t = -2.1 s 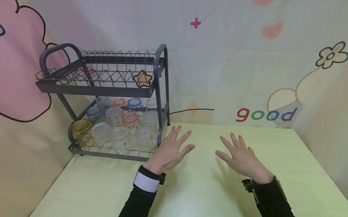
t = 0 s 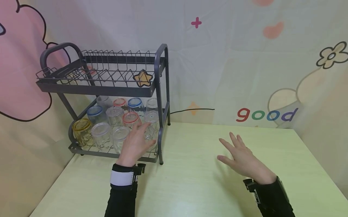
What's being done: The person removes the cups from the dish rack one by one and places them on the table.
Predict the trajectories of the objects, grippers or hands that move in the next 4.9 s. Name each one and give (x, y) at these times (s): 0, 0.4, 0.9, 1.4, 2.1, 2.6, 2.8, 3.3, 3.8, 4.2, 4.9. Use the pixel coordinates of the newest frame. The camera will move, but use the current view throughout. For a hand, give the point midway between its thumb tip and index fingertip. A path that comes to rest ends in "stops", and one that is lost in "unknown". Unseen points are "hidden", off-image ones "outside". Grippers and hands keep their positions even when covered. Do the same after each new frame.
clear glass cup: (146, 136) (147, 135) (147, 133) (147, 132) (179, 133) (185, 133) (189, 134) (198, 135) (201, 135) (203, 138) (204, 136)
left hand: (157, 131) (157, 130) (156, 129) (153, 127) (175, 127) (180, 129) (184, 128) (191, 130) (194, 131) (196, 136) (182, 131)

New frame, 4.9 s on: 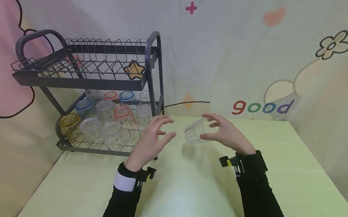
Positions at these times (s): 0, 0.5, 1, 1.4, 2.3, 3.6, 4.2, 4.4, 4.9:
clear glass cup: (199, 131) (200, 125) (194, 121) (195, 121) (190, 121) stops
clear glass cup: (114, 135) (114, 135) (114, 135) (114, 135) (115, 133) (125, 131) (131, 133) (134, 133) (144, 135)
left hand: (177, 127) (153, 121) (128, 121) (127, 123) (128, 125) (132, 122) (135, 122) (137, 122) (143, 123)
right hand: (202, 124) (200, 118) (192, 117) (190, 116) (187, 115) (189, 112) (195, 113) (194, 114) (190, 119)

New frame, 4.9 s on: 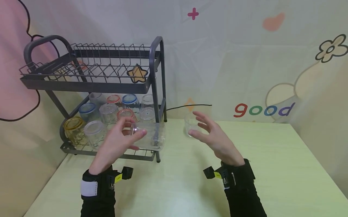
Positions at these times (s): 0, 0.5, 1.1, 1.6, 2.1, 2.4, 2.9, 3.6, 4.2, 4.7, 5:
clear glass cup: (148, 136) (157, 133) (168, 135) (169, 135) (171, 135) (174, 133) (184, 129) (197, 117) (217, 108) (215, 117) (211, 122)
left hand: (146, 126) (153, 126) (161, 127) (164, 128) (165, 128) (164, 129) (147, 124) (123, 121) (111, 123) stops
right hand: (193, 121) (180, 126) (180, 125) (181, 126) (183, 126) (187, 124) (195, 120) (202, 109) (215, 101) (211, 110) (208, 115)

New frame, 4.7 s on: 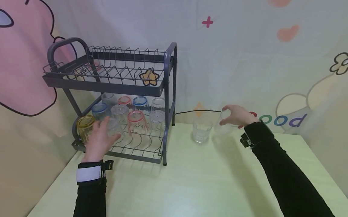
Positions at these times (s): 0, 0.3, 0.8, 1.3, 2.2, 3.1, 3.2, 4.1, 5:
clear glass cup: (225, 123) (221, 127) (220, 129) (220, 130) (224, 131) stops
clear glass cup: (112, 131) (114, 131) (113, 131) (112, 132) (113, 135) (119, 132) (120, 132) (135, 134) (158, 138)
left hand: (120, 125) (121, 124) (120, 123) (119, 126) (118, 126) (121, 122) (123, 123) (138, 125) (155, 131)
right hand: (220, 117) (216, 121) (215, 124) (213, 125) (212, 121) (223, 123) (224, 124) (208, 132) (201, 137)

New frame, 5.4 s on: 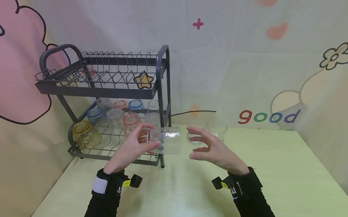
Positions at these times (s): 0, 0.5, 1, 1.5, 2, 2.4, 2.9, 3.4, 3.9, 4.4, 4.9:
clear glass cup: (164, 140) (173, 142) (176, 143) (179, 143) (187, 144) (203, 146) (217, 143) (232, 141) (240, 140) (237, 139) (238, 135)
left hand: (161, 134) (168, 137) (171, 138) (174, 138) (169, 137) (158, 139) (145, 136) (133, 136) (114, 136) (101, 133) (98, 128)
right hand: (190, 139) (187, 138) (189, 138) (192, 139) (199, 140) (212, 141) (226, 139) (236, 136) (238, 136) (234, 134) (233, 129)

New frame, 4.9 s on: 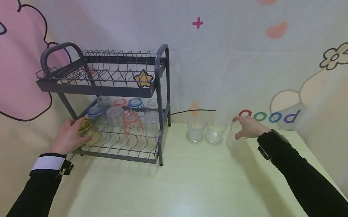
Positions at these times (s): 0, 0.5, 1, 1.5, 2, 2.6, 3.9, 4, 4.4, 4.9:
yellow glass cup: (89, 132) (89, 132) (89, 132) (90, 132) (90, 132) (94, 131) (151, 128) (155, 128) (169, 130) (176, 131)
left hand: (98, 126) (100, 125) (101, 125) (101, 125) (101, 125) (102, 122) (150, 122) (153, 122) (166, 124) (172, 127)
right hand: (232, 129) (229, 127) (228, 127) (228, 127) (230, 125) (228, 131) (191, 136) (188, 135) (187, 129) (188, 126)

